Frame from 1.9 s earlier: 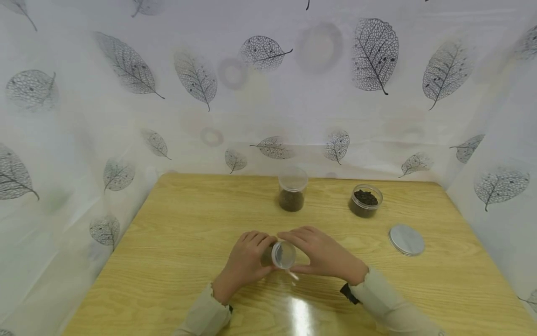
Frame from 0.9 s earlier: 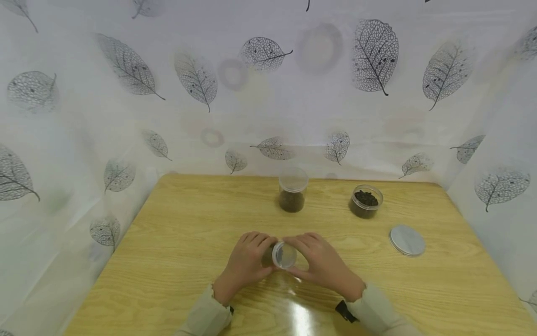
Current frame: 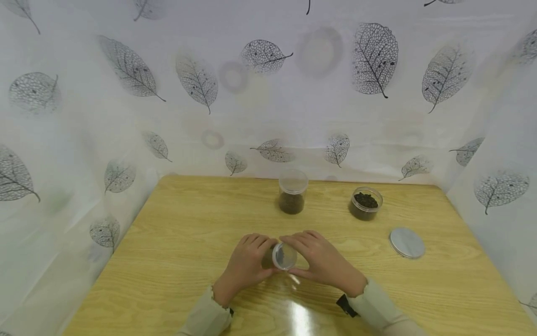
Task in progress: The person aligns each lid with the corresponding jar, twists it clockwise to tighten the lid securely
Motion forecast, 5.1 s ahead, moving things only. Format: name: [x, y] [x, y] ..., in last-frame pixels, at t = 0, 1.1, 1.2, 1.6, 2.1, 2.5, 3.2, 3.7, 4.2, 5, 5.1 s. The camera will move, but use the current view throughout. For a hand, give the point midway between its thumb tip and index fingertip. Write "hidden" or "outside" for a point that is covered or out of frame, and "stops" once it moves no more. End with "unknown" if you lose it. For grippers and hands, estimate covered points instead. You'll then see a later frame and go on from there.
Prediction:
small translucent plastic lid: [284, 257] [284, 257] [284, 257] [284, 257] [285, 258] [283, 258] [285, 257] [284, 257] [280, 252] [276, 246] [274, 243]

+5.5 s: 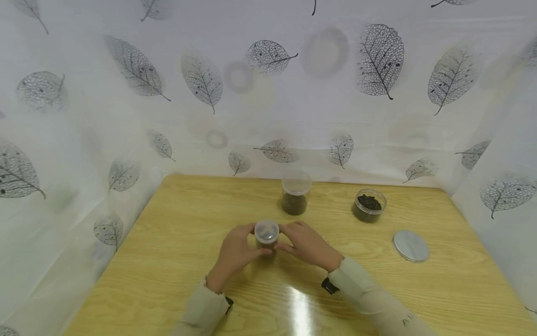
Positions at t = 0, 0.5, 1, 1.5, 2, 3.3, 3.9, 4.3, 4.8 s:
narrow clear jar of tea: [266, 242] [248, 221] [237, 213] [233, 210] stops
small translucent plastic lid: [267, 231] [245, 209] [233, 201] [229, 199] stops
left hand: [266, 240] [247, 221] [235, 211] [231, 209] [229, 209] [227, 206] [252, 211] [293, 219] [322, 218]
right hand: [273, 238] [255, 219] [243, 209] [238, 207] [237, 208] [254, 216] [289, 240] [314, 244] [345, 243]

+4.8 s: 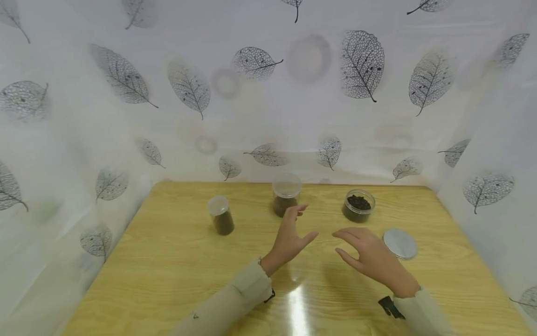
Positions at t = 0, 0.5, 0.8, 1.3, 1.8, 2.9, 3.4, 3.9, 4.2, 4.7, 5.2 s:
left hand: [312, 219] [326, 211] [336, 208] [348, 205] [354, 205] [358, 205] stops
right hand: [334, 243] [357, 238] [366, 235] [381, 234] [389, 237] [393, 247] stops

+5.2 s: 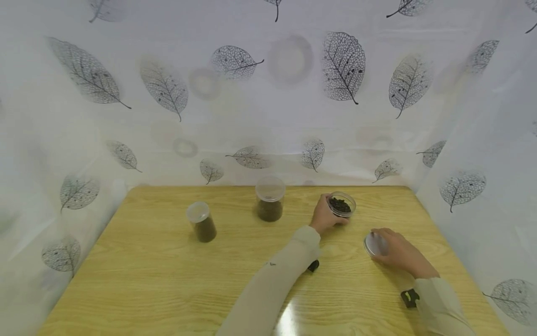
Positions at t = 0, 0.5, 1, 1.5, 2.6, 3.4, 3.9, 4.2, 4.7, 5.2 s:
short wide clear jar of tea: [340, 207] [340, 207] [340, 206] [337, 209] [327, 220] [314, 231] [306, 235] [302, 239] [298, 248] [292, 255]
round silver lid: [380, 245] [379, 245] [380, 242] [379, 239] [375, 237] [364, 235] [359, 236] [356, 238] [351, 241] [344, 243]
left hand: [340, 207] [341, 207] [342, 207] [339, 210] [330, 221] [316, 231] [307, 237] [303, 241] [298, 250] [292, 258]
right hand: [372, 245] [371, 246] [372, 241] [371, 238] [367, 237] [356, 235] [351, 236] [348, 238] [344, 240] [337, 243]

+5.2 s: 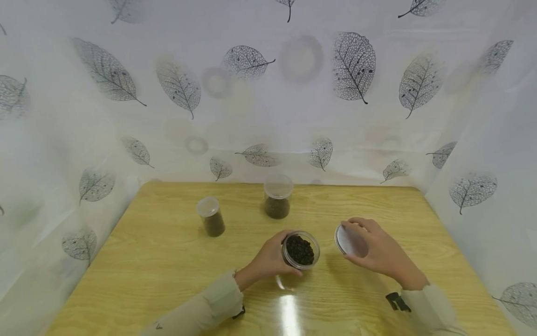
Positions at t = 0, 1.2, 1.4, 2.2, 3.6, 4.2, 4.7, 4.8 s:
round silver lid: [352, 241] [329, 251] [324, 252] [306, 253] stops
right hand: [344, 240] [321, 251] [317, 253] [299, 255] stops

